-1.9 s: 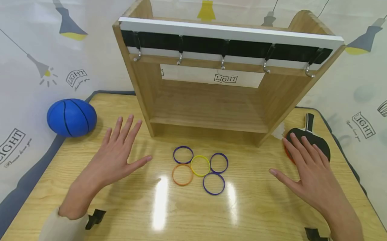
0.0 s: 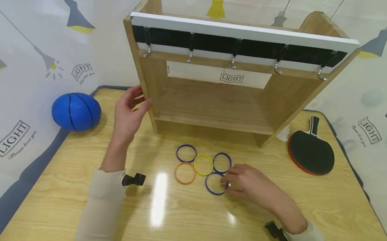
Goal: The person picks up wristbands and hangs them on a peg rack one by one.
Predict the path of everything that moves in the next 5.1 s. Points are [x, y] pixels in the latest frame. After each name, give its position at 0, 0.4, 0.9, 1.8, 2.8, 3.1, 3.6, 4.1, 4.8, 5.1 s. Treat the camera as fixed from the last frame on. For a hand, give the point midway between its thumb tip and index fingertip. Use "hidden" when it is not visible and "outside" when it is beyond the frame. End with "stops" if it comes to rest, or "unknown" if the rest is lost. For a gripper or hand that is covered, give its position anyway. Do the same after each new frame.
blue wristband: [216, 183] [217, 184] [218, 182] [219, 178] [208, 183] [181, 165] [143, 85] [144, 64] [148, 69] [150, 69]
right hand: [223, 184] [225, 191] [226, 186] [223, 179] [213, 179] [190, 159] [163, 84] [164, 67] [167, 73] [178, 85]

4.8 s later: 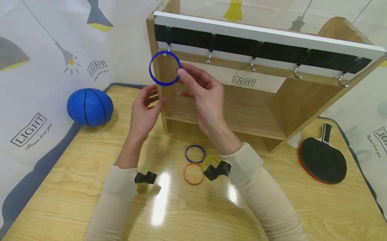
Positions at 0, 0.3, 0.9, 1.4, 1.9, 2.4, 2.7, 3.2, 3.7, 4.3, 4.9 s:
blue wristband: [231, 165] [231, 165] [231, 165] [231, 165] [231, 165] [231, 165] [232, 165] [232, 163] [233, 163] [219, 156] [199, 96]
right hand: [184, 72] [195, 85] [228, 135] [239, 149] [239, 156] [236, 158] [236, 158] [236, 153] [235, 156] [224, 152] [213, 94]

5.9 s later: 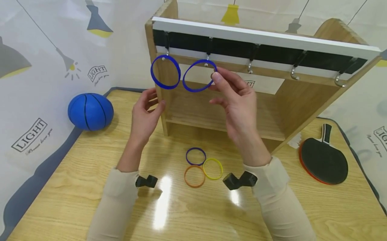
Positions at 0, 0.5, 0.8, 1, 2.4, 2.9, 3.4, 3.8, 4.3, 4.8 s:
yellow wristband: [213, 169] [213, 169] [213, 169] [213, 169] [213, 168] [215, 167] [217, 166] [219, 135] [245, 79] [243, 81]
right hand: [216, 77] [217, 79] [224, 94] [221, 115] [220, 162] [221, 160] [222, 157] [233, 132] [261, 84] [259, 85]

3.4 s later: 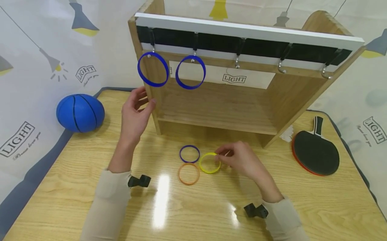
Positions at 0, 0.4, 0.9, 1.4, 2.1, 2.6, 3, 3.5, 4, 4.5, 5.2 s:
yellow wristband: [210, 163] [210, 132] [233, 75] stops
right hand: [215, 154] [224, 128] [249, 79] [247, 80] [239, 98] [208, 134] [200, 143] [196, 148] [197, 149] [199, 148] [198, 144]

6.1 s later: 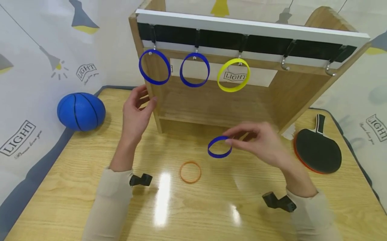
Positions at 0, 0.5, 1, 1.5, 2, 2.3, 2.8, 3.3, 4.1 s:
blue wristband: [220, 147] [287, 72] [276, 77] stops
right hand: [227, 138] [304, 73] [293, 76] [289, 84] [234, 122] [205, 147] [196, 162] [197, 164] [196, 156]

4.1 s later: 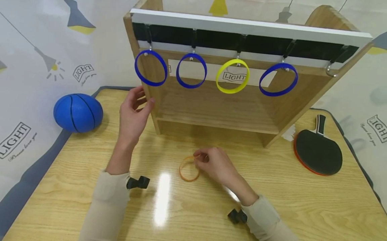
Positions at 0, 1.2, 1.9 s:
orange wristband: [190, 169] [328, 95] [324, 83]
right hand: [195, 158] [338, 92] [336, 81]

